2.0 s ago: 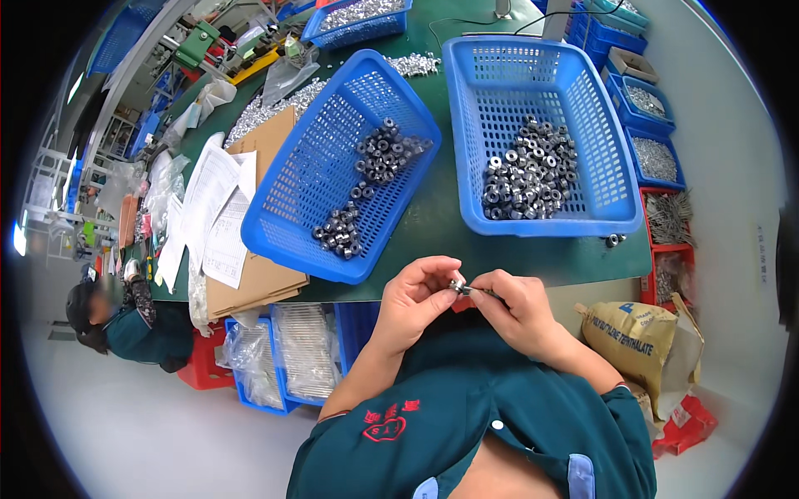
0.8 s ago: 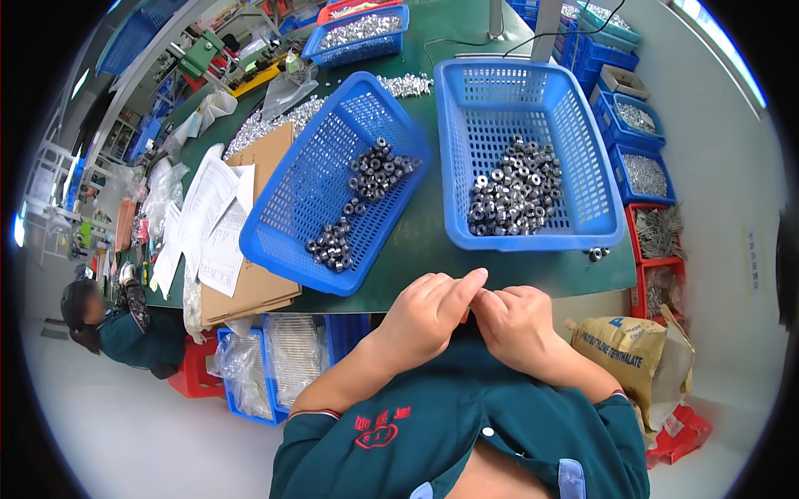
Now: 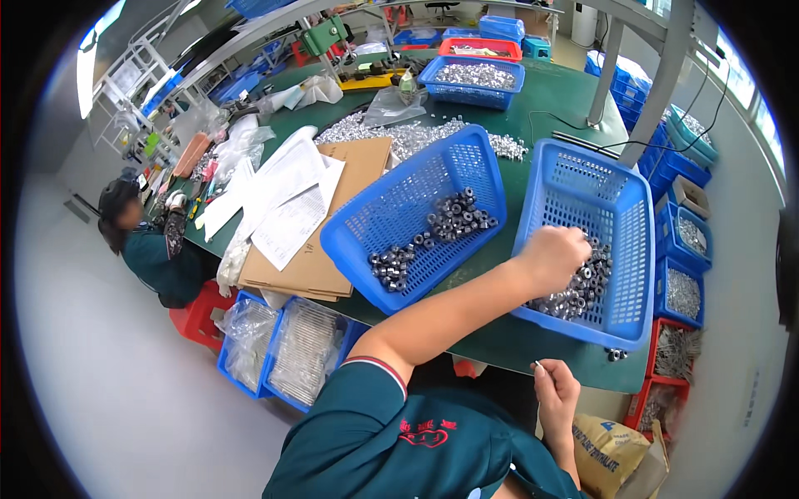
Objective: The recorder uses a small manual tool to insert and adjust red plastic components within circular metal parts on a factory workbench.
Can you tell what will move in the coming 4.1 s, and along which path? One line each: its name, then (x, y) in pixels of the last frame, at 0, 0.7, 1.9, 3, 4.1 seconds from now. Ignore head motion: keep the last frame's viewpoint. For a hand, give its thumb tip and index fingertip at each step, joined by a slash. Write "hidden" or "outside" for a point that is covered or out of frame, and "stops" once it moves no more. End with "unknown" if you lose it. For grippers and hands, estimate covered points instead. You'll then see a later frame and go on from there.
small pointed metal hand tool: (538, 366) (520, 368) (491, 358) (492, 359) (529, 368)
round metal part: hidden (435, 253) (472, 348) (475, 345) hidden
left hand: (570, 261)/(578, 257) (435, 260)/(435, 250) (461, 345)/(472, 333) (465, 342)/(474, 331) (562, 259)/(571, 253)
right hand: (538, 369)/(535, 370) (519, 369)/(518, 369) (482, 357)/(487, 355) (481, 358)/(485, 355) (527, 368)/(519, 373)

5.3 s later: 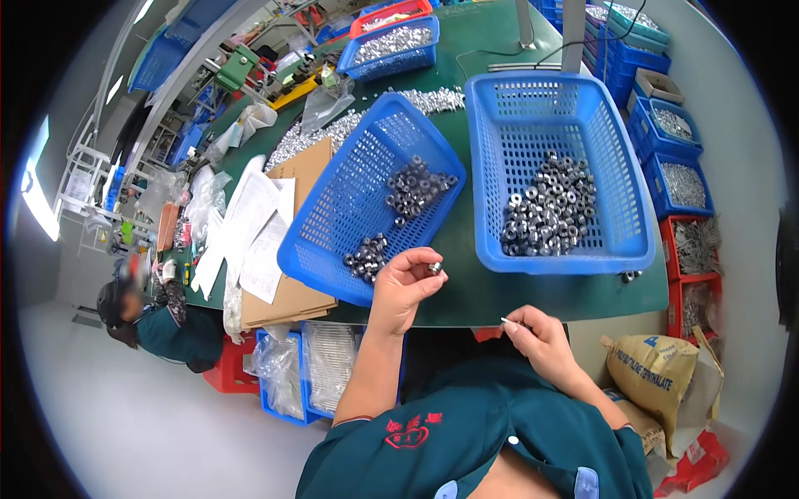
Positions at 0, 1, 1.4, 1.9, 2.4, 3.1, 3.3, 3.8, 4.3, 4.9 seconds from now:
small pointed metal hand tool: (512, 323) (490, 324) (476, 329) (488, 323) (488, 319) (534, 319) (533, 316) (517, 320) (503, 322) (494, 320)
round metal part: (434, 267) (459, 321) (465, 324) (455, 310) (475, 314) hidden hidden hidden hidden hidden
round metal part: hidden hidden hidden hidden hidden hidden hidden hidden (427, 256) (472, 310)
left hand: (441, 282)/(435, 257) (450, 323)/(459, 307) (457, 330)/(464, 315) (446, 312)/(449, 299) (468, 317)/(468, 302) (546, 210)/(551, 210) (490, 182)/(492, 168) (400, 219)/(399, 218) (422, 261)/(425, 244) (461, 313)/(465, 300)
right hand: (508, 325)/(505, 331) (479, 326)/(483, 322) (479, 331)/(485, 331) (479, 327)/(483, 326) (488, 321)/(494, 322) (531, 321)/(525, 329) (532, 319)/(526, 326) (515, 322)/(510, 328) (499, 327)/(499, 320) (491, 321)/(493, 316)

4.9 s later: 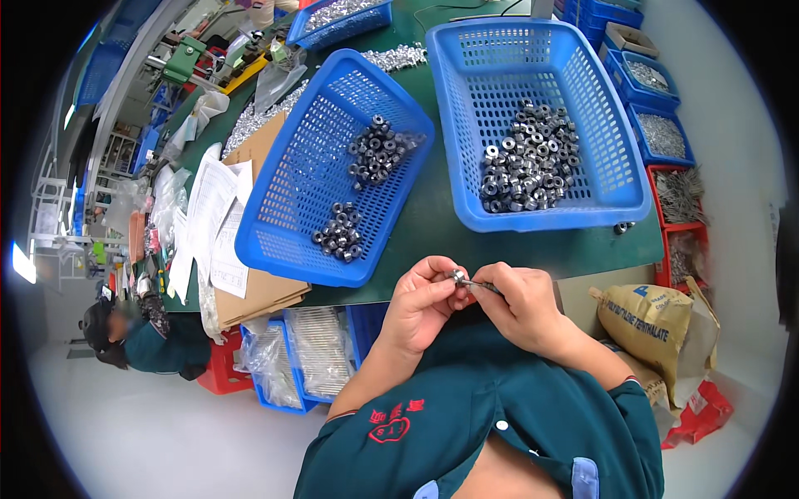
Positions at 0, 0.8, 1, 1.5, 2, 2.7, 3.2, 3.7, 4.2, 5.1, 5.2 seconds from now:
small pointed metal hand tool: (483, 286) (489, 287) (481, 290) (511, 280) (526, 279) (509, 292) (491, 292) (486, 290) (491, 294) (528, 283) (526, 282)
round metal part: (458, 277) (466, 284) (469, 291) hidden hidden hidden hidden hidden hidden hidden hidden
round metal part: hidden hidden hidden hidden hidden (368, 190) (431, 266) (457, 290) (465, 289) hidden hidden
left hand: (447, 282)/(449, 267) (457, 292)/(460, 279) (460, 296)/(468, 284) (517, 176)/(525, 173) (403, 145)/(400, 139) (373, 194)/(366, 188) (430, 277)/(428, 255) (454, 295)/(456, 257) (460, 297)/(461, 251) (536, 169)/(543, 167) (533, 170)/(541, 169)
right hand: (480, 287)/(482, 281) (482, 292)/(483, 294) (488, 292)/(492, 290) (516, 283)/(516, 280) (526, 284)/(527, 279) (508, 294)/(509, 289) (488, 299)/(488, 292) (479, 296)/(479, 289) (489, 296)/(492, 294) (530, 287)/(532, 283) (528, 286)/(530, 282)

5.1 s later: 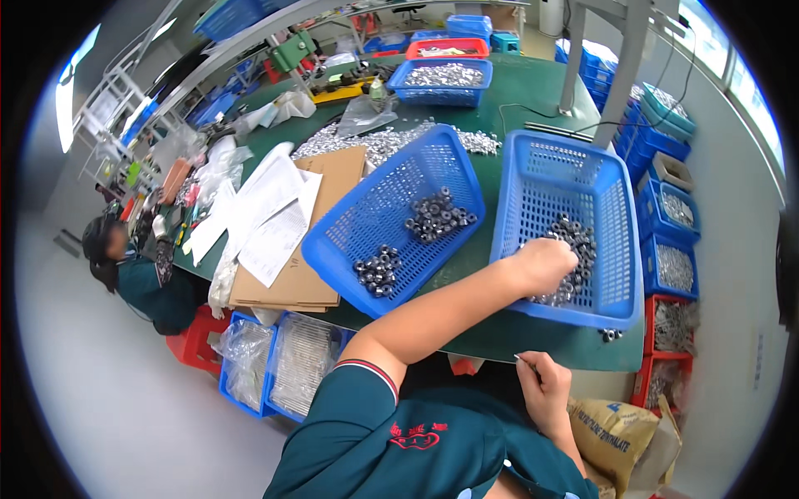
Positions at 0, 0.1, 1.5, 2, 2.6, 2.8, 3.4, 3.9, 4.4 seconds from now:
small pointed metal hand tool: (521, 359) (519, 358) (498, 366) (492, 351) (486, 347) (492, 341) (483, 344) (526, 351) (524, 351)
round metal part: hidden hidden (406, 247) (444, 317) (464, 342) (457, 330) (475, 336) hidden hidden
left hand: (553, 271)/(559, 270) (550, 271)/(556, 272) (407, 252)/(407, 242) (436, 319)/(444, 303) (456, 343)/(467, 330) (451, 335)/(460, 320) (469, 337)/(474, 323) (557, 292)/(563, 291) (431, 206)/(432, 200)
right hand: (521, 363)/(523, 360) (520, 362)/(522, 359) (493, 368)/(497, 365) (485, 353)/(492, 346) (477, 346)/(482, 346) (479, 344)/(479, 349) (490, 348)/(496, 351) (522, 353)/(525, 354) (522, 353)/(524, 353)

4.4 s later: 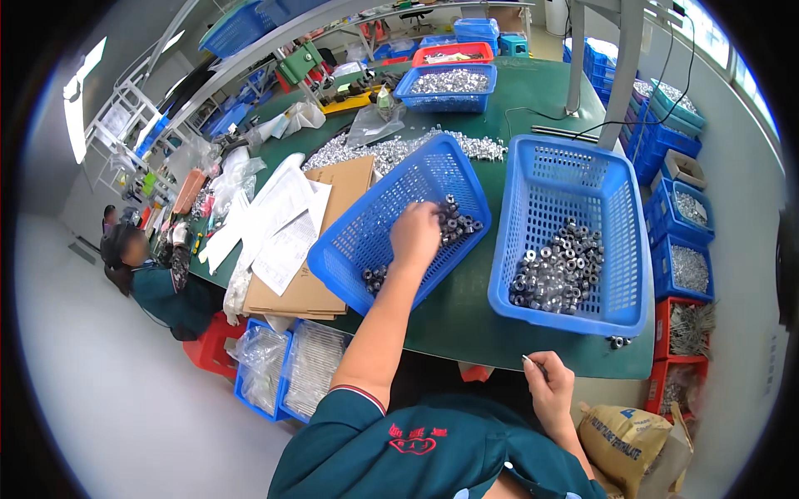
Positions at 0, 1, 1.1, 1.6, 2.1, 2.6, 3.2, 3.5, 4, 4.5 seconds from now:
small pointed metal hand tool: (529, 361) (505, 363) (504, 363) (483, 359) (474, 357) (487, 360) (539, 341) (543, 362) (533, 363) (543, 364)
round metal part: hidden (451, 319) (451, 322) (456, 350) (458, 355) (466, 347) (528, 320) hidden hidden hidden
left hand: (438, 215)/(439, 209) (444, 321)/(451, 303) (444, 326)/(453, 308) (446, 347)/(451, 338) (455, 355)/(457, 343) (455, 345)/(463, 335) (521, 327)/(525, 316) (562, 290)/(567, 292) (522, 271)/(528, 267) (560, 286)/(566, 285)
right hand: (527, 362)/(529, 363) (497, 362)/(501, 362) (495, 361)/(499, 361) (477, 360)/(481, 357) (471, 359)/(476, 358) (477, 360)/(482, 360) (538, 342)/(529, 344) (541, 364)/(535, 367) (532, 364)/(526, 365) (539, 365)/(535, 367)

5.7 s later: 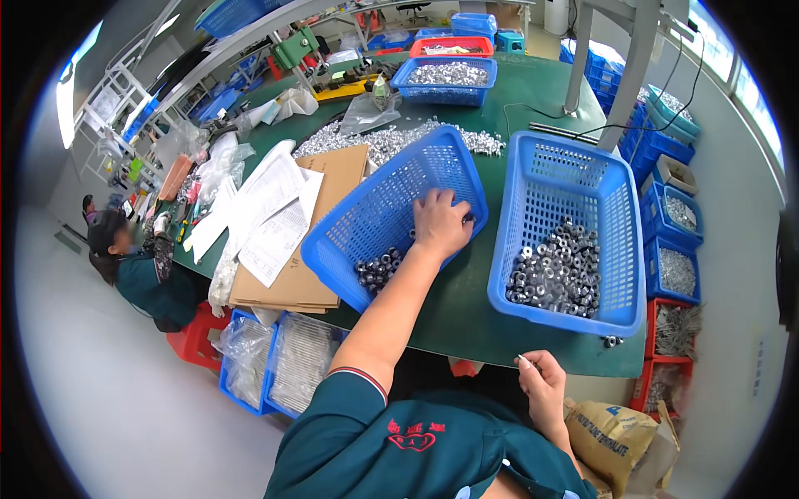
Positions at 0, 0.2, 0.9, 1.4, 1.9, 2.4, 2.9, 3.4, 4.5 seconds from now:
small pointed metal hand tool: (524, 359) (523, 361) (518, 361) (521, 363) (505, 368) (469, 375) (472, 377) (480, 378) (515, 377)
round metal part: hidden hidden hidden hidden (449, 293) (451, 369) (458, 371) (462, 371) hidden
pile of round metal parts: (442, 221) (428, 229) (419, 242) stops
left hand: (470, 222)/(467, 212) (457, 230)/(452, 216) (437, 251)/(426, 233) (476, 230)/(475, 221) (440, 290)/(452, 283) (444, 373)/(454, 359) (454, 377)/(462, 360) (455, 372)/(469, 350) (534, 264)/(544, 259)
right hand: (522, 362)/(518, 363) (520, 362)/(516, 365) (515, 362)/(511, 364) (519, 363)/(515, 365) (501, 368)/(497, 368) (466, 376)/(470, 372) (469, 380)/(466, 383) (473, 378)/(476, 378) (514, 379)/(515, 378)

